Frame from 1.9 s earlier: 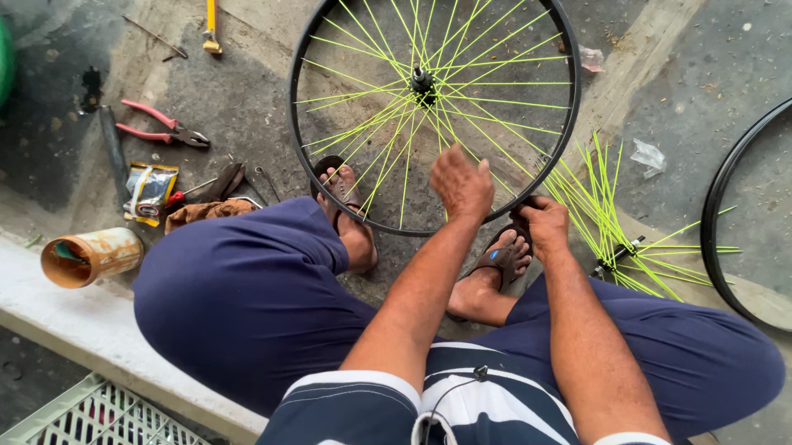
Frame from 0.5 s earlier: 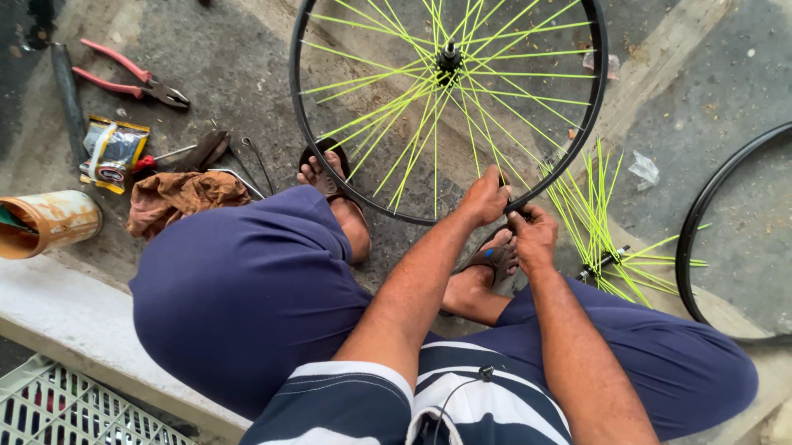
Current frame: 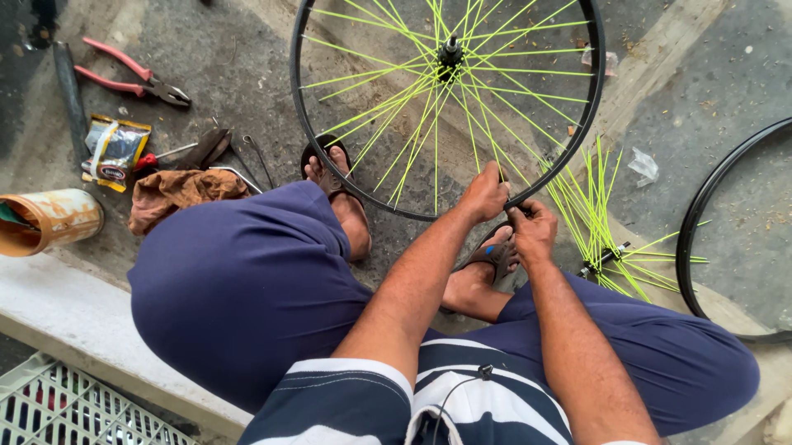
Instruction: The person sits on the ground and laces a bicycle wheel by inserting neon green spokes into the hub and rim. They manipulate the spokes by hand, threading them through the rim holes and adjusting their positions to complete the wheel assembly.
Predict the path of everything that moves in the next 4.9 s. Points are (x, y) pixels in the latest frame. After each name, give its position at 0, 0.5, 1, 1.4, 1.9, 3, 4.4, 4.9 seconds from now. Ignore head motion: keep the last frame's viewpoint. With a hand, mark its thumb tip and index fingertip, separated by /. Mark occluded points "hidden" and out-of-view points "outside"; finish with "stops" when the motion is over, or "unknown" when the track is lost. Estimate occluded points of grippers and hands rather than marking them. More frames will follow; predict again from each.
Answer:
black bicycle wheel with neon green spokes: (448, 63) (443, 61) (448, 53) (452, 50) (454, 52) (466, 49) (466, 89) (457, 96)
left hand: (508, 185)/(499, 177) (501, 168)/(508, 155) (509, 203)/(515, 184) (507, 202)/(518, 182) (506, 204)/(519, 185) (508, 187)/(509, 187) (403, 160)/(398, 149) (430, 171)/(424, 167)
right hand: (510, 207)/(511, 206) (509, 206)/(513, 204) (507, 206)/(510, 202) (505, 207)/(511, 203) (505, 209)/(511, 202) (492, 223)/(500, 226) (494, 222)/(492, 218) (492, 228)/(491, 223)

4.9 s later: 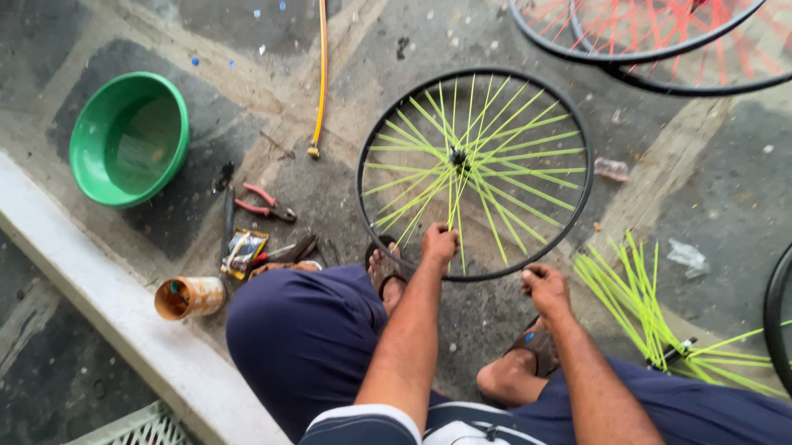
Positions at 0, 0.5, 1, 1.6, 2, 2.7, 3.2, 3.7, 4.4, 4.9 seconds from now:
black bicycle wheel with neon green spokes: (471, 169) (476, 167) (469, 166) (456, 163) (459, 162) (458, 160) (458, 158) (456, 158) (460, 158) (462, 157)
left hand: (459, 230)/(455, 228) (477, 239)/(463, 235) (508, 257)/(502, 255) (522, 242)/(510, 240) (525, 241)/(513, 240) (523, 241)/(513, 238) (525, 241)/(510, 241) (536, 251)/(536, 233) (527, 251)/(530, 246) (523, 253)/(529, 249)
right hand: (523, 274)/(522, 271) (525, 271)/(525, 267) (531, 271)/(531, 267) (535, 267)/(543, 261) (534, 266)/(541, 260) (534, 263)/(542, 258) (537, 259)/(541, 254) stops

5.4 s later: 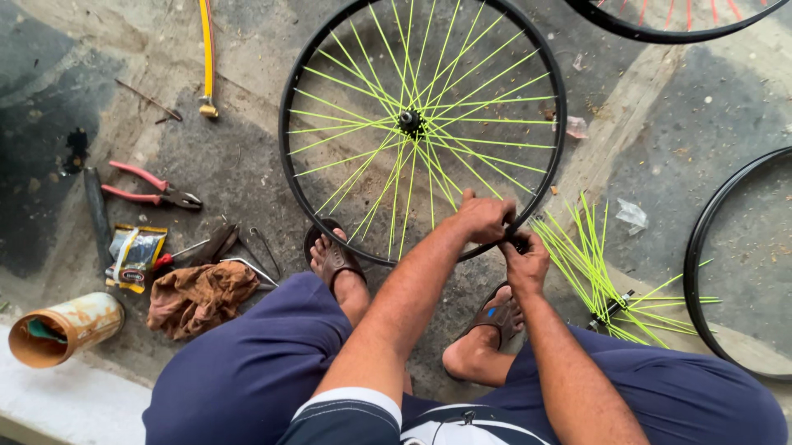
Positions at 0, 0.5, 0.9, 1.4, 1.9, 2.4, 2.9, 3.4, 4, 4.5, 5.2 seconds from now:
left hand: (502, 236)/(508, 223) (506, 235)/(507, 218) (501, 237)/(508, 217) (498, 239)/(504, 222) (499, 236)/(506, 221) (494, 239)/(491, 236) (501, 241)/(492, 231) (494, 234)/(491, 234) (493, 240)/(498, 228) (496, 235)/(502, 227) (492, 237)/(495, 231)

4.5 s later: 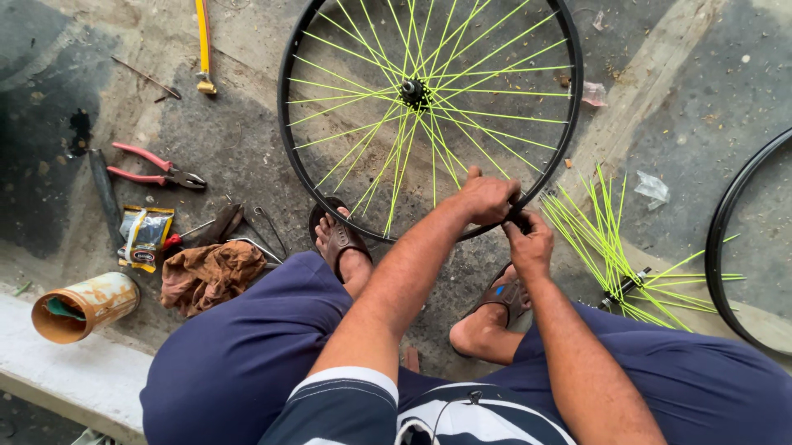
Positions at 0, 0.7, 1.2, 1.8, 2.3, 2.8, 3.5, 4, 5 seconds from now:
left hand: (505, 208)/(511, 200) (500, 211)/(504, 205) (502, 210)/(502, 208) (503, 211)/(502, 209) (508, 200)/(509, 199) (513, 207)/(510, 198) (503, 208)/(497, 203) (477, 191)/(466, 188) (496, 193)/(490, 185)

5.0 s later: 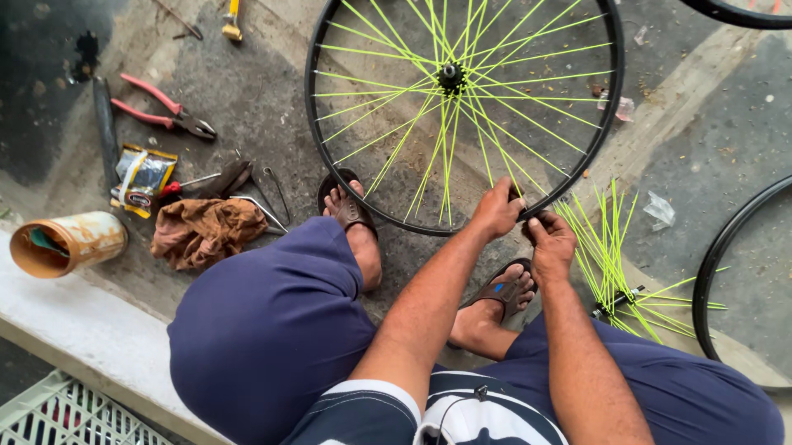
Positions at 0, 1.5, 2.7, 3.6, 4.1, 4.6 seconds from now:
left hand: (523, 200)/(518, 191) (535, 199)/(544, 183) (536, 206)/(547, 196) (537, 206)/(547, 194) (536, 198)/(549, 187) (534, 154)/(543, 137)
right hand: (533, 220)/(536, 213) (537, 212)/(540, 207) (526, 220)/(538, 216) (548, 221)/(554, 213) (542, 215)/(541, 213) (532, 210)/(529, 204)

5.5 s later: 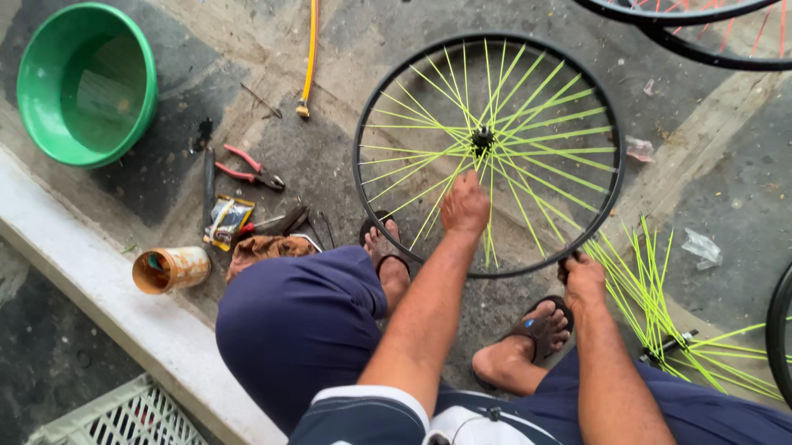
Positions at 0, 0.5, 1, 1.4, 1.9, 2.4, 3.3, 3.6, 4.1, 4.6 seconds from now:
black bicycle wheel with neon green spokes: (488, 151) (487, 151) (486, 147) (488, 156) (485, 154) (473, 145) (465, 143) stops
left hand: (476, 189)/(474, 181) (494, 189)/(476, 179) (483, 199)/(472, 197) (491, 214)/(500, 222) (480, 244)/(472, 232) (535, 243)/(530, 242) (539, 231)/(532, 234) stops
right hand: (562, 252)/(561, 251) (562, 251)/(560, 250) (566, 248)/(564, 246) (568, 248)/(566, 247) (569, 249)/(570, 246) (561, 257)/(565, 250) (547, 256)/(557, 253) (547, 255)/(557, 254) stops

